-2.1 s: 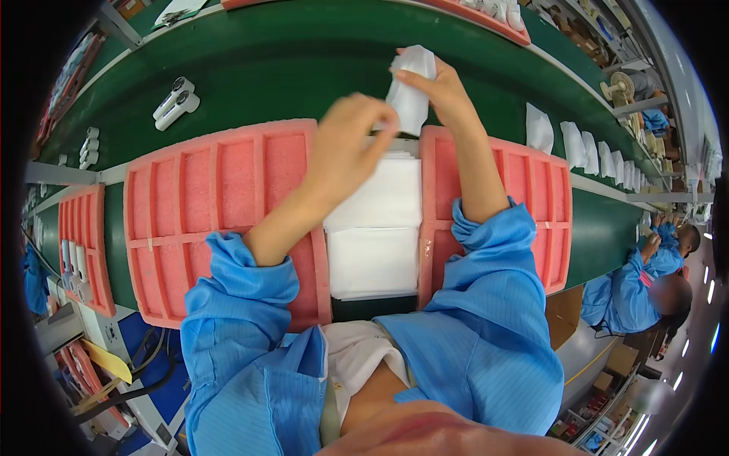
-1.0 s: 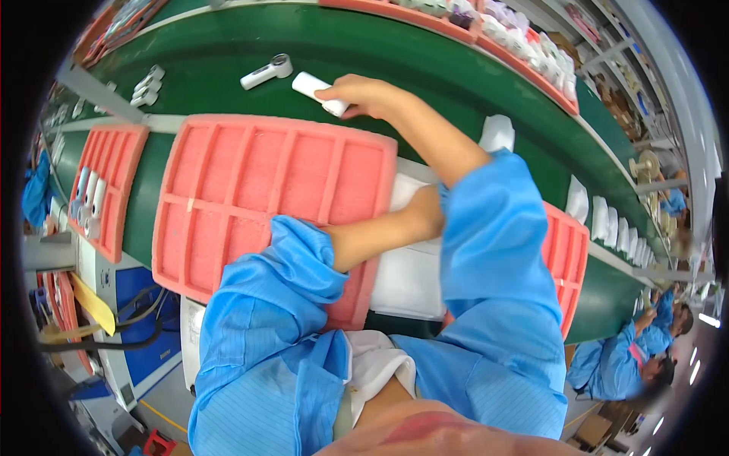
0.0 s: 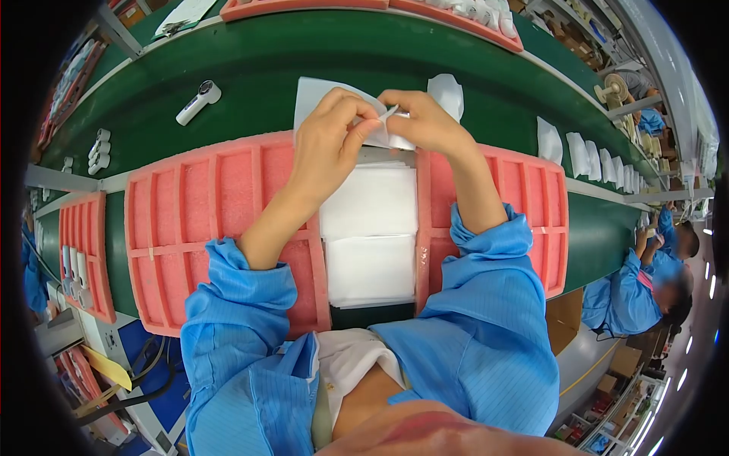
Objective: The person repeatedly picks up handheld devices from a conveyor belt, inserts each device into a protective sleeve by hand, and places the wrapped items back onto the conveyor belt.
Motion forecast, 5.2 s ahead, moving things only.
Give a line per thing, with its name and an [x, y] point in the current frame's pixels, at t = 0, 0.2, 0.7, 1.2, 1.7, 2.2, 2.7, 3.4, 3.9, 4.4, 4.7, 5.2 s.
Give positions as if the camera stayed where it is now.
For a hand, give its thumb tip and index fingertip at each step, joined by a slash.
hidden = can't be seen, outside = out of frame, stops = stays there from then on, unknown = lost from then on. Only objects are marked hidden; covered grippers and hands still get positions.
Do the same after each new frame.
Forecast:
white handheld fan: [393, 129] [385, 120] [385, 105] hidden hidden hidden hidden hidden hidden hidden hidden hidden
white protective sleeve: [330, 107] [365, 111] [391, 126] [481, 122] stops
white handheld fan: [198, 103] [198, 103] [198, 103] [198, 103] [256, 88] [426, 91] [400, 127] [401, 118] [406, 131] [369, 114] [373, 115] hidden
white protective sleeve: hidden hidden hidden hidden hidden [375, 178] [322, 99] [333, 103] [356, 105] [374, 148] [369, 148] [400, 109]
left hand: [378, 126]/[367, 108] [380, 140]/[372, 92] [366, 110]/[345, 73] [402, 198]/[400, 179] [403, 195]/[405, 181] [390, 152]/[381, 150] [367, 112]/[357, 112] [344, 93]/[338, 96] [385, 138]/[383, 101] [380, 118]/[359, 77] [368, 105]/[360, 96] [387, 121]/[376, 105]
right hand: [378, 117]/[376, 110] [389, 93]/[379, 105] [365, 115]/[369, 60] [299, 76]/[301, 57] [261, 97]/[265, 85] [437, 79]/[419, 83] [401, 123]/[384, 105] [404, 121]/[393, 78] [402, 98]/[404, 103] [398, 88]/[361, 75] [378, 99]/[363, 81] [382, 92]/[389, 76]

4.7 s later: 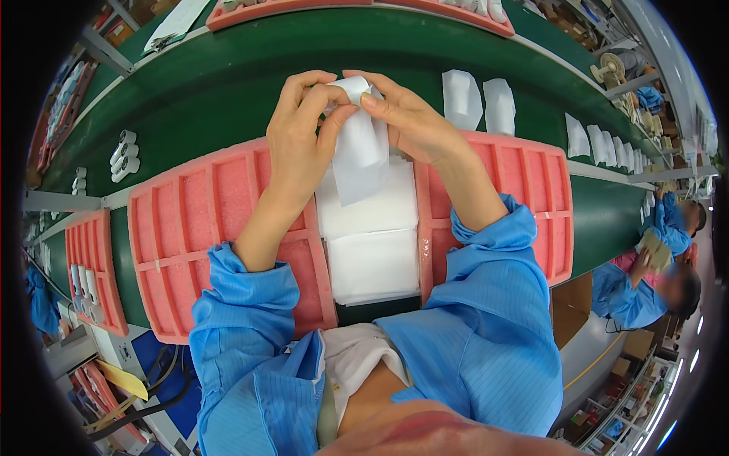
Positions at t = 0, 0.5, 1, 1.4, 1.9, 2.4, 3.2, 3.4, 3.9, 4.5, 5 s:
white protective sleeve: [360, 146] [391, 105] [411, 101] [469, 100] stops
white handheld fan: [125, 169] [125, 169] [125, 169] [125, 169] [125, 169] [125, 169] [125, 169] [143, 174] [270, 93] [403, 102] [388, 123]
white protective sleeve: hidden hidden hidden hidden hidden hidden hidden hidden hidden [349, 113] [327, 97]
left hand: [351, 102]/[341, 94] [371, 116]/[359, 101] [406, 207]/[396, 185] [402, 206]/[395, 187] [402, 203]/[397, 188] [405, 207]/[398, 188] [404, 205]/[405, 190] [401, 209]/[402, 196] [403, 193]/[398, 189] [345, 105]/[339, 106] [373, 129]/[367, 119]
right hand: [359, 95]/[346, 79] [368, 88]/[376, 72] [394, 67]/[401, 53] [392, 70]/[394, 56] [389, 70]/[391, 57] [389, 71]/[389, 58] [145, 162]/[141, 150] [167, 157]/[162, 148] [289, 87]/[293, 99] [404, 93]/[385, 78] [376, 113]/[374, 102]

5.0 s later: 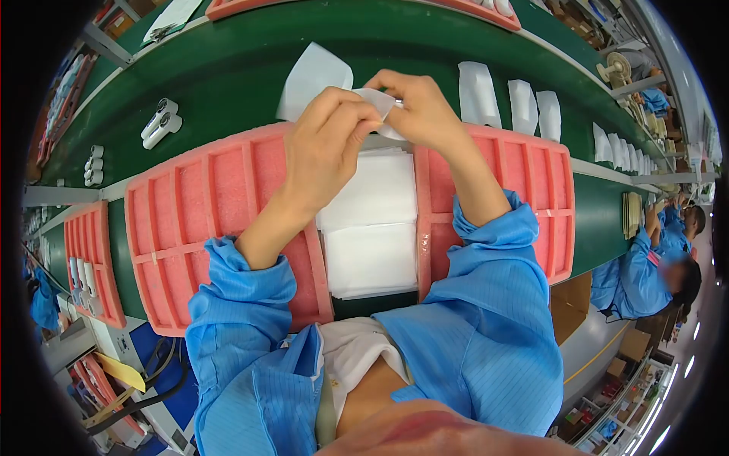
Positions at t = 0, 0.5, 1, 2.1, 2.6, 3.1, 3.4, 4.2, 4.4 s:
white handheld fan: [387, 116] [334, 92] [346, 101] hidden hidden hidden hidden hidden hidden
white protective sleeve: [325, 87] [359, 120] [365, 130] [445, 87] stops
white handheld fan: [163, 130] [163, 130] [163, 130] [163, 130] [209, 101] [377, 82] [416, 85] [391, 115] [352, 101]
white protective sleeve: hidden hidden hidden hidden hidden [383, 191] [372, 144] [361, 101] [361, 111]
left hand: [372, 122]/[366, 111] [369, 113]/[341, 67] [343, 93]/[337, 87] [402, 189]/[400, 164] [406, 189]/[406, 172] [397, 175]/[390, 169] [374, 127]/[366, 125] [379, 125]/[365, 90] [380, 129]/[357, 76]
right hand: [375, 104]/[373, 93] [383, 66]/[359, 54] [342, 131]/[346, 59] [240, 118]/[228, 93] [215, 114]/[213, 98] [385, 73]/[376, 83] [420, 81]/[404, 71] [383, 91]/[389, 93] [402, 62]/[385, 56]

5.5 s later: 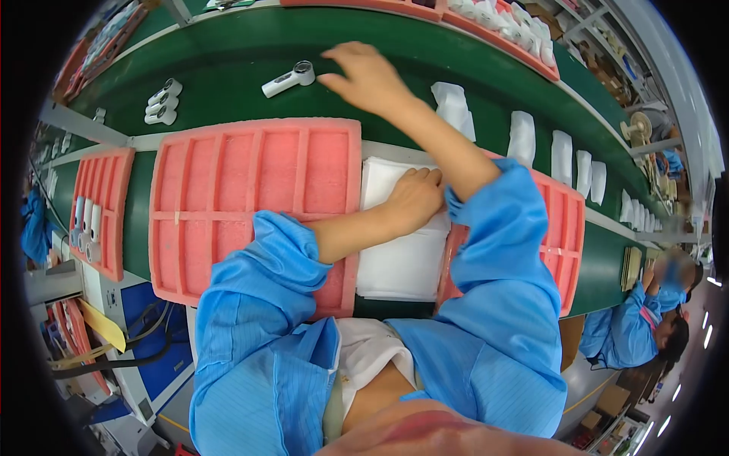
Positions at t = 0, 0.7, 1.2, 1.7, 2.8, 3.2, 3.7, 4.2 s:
white handheld fan: [288, 79] [463, 93] [456, 130] [471, 125] [442, 131] hidden hidden hidden
white protective sleeve: hidden [431, 177] [435, 118] [436, 121] [459, 154] [431, 105] [435, 125] [435, 125]
left hand: [441, 204]/[440, 187] [439, 155]/[433, 151] [417, 106]/[412, 105] [418, 104]/[413, 101] [440, 123]/[426, 111] [442, 140]/[440, 125] [437, 210]/[436, 191] [437, 210]/[435, 187]
right hand: [326, 77]/[330, 52] [470, 85]/[457, 90] [460, 126]/[450, 105] [470, 131]/[469, 91] [419, 156]/[430, 80] [414, 109]/[419, 83] [475, 156]/[475, 153] [463, 141]/[460, 135]

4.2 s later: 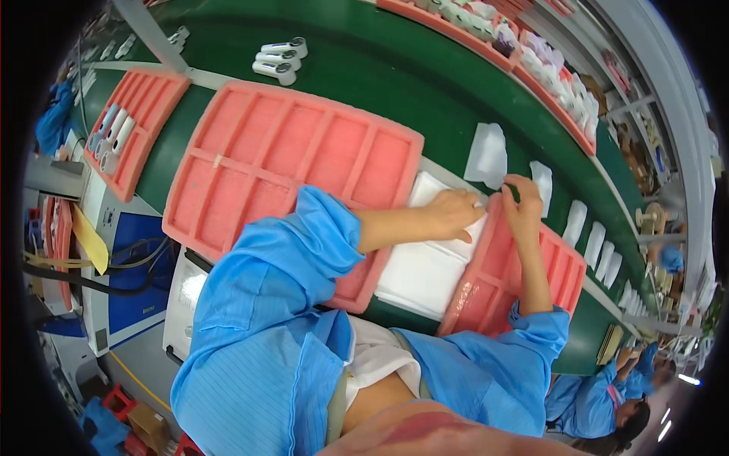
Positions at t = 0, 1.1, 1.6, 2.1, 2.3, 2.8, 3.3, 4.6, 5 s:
white handheld fan: [275, 72] [449, 96] [530, 176] [508, 178] [491, 158] hidden hidden hidden hidden
white protective sleeve: hidden [448, 221] [495, 163] [497, 148] [495, 160] [504, 165] [548, 184] stops
white handheld fan: [278, 59] [278, 59] [278, 59] [278, 59] [278, 59] [278, 59] [278, 59] [547, 158] [523, 179]
white protective sleeve: hidden hidden hidden hidden hidden hidden hidden [505, 159] [492, 127]
left hand: [466, 237]/[471, 216] [475, 223]/[472, 215] [487, 150]/[482, 144] [500, 176]/[511, 156] [491, 176]/[505, 136] [494, 145]/[500, 124] [469, 231]/[476, 214] [486, 148]/[480, 145] [500, 158]/[497, 151]
right hand: [507, 184]/[506, 179] [462, 96]/[445, 94] [540, 174]/[526, 148] [509, 162]/[502, 163] [528, 153]/[514, 144] [481, 165]/[501, 118] [470, 128]/[483, 114] [536, 153]/[520, 139] [505, 166]/[500, 153]

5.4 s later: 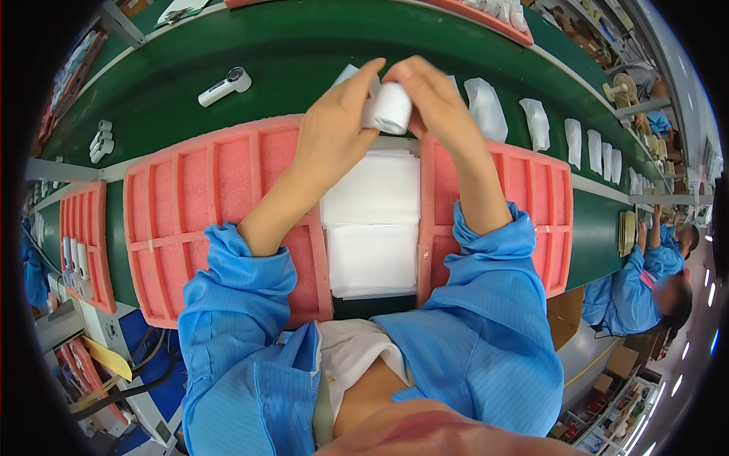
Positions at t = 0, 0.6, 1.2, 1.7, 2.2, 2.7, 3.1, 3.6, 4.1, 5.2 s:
white handheld fan: [390, 107] [370, 86] hidden hidden hidden hidden hidden hidden hidden hidden
white protective sleeve: [358, 91] [380, 124] [383, 97] [395, 99] stops
white handheld fan: [224, 87] [224, 87] [224, 87] [225, 94] [323, 61] [439, 89] [411, 119] [379, 71] [399, 61] hidden
white protective sleeve: hidden hidden hidden hidden [385, 197] [364, 127] [337, 95] [388, 114] [382, 112] [390, 114]
left hand: [384, 123]/[379, 63] [373, 95]/[366, 77] [403, 155]/[398, 142] [413, 187]/[414, 161] [403, 183]/[402, 175] [366, 102]/[362, 100] [385, 113]/[382, 100] [393, 111]/[363, 44] [372, 96]/[366, 83] [346, 70]/[339, 66]
right hand: [404, 67]/[398, 82] [407, 57]/[357, 71] [368, 69]/[379, 60] [256, 94]/[248, 66] [354, 58]/[331, 73] [432, 90]/[414, 75] [393, 115]/[385, 97] [423, 56]/[381, 60] [382, 97]/[358, 67] [370, 71]/[368, 71]

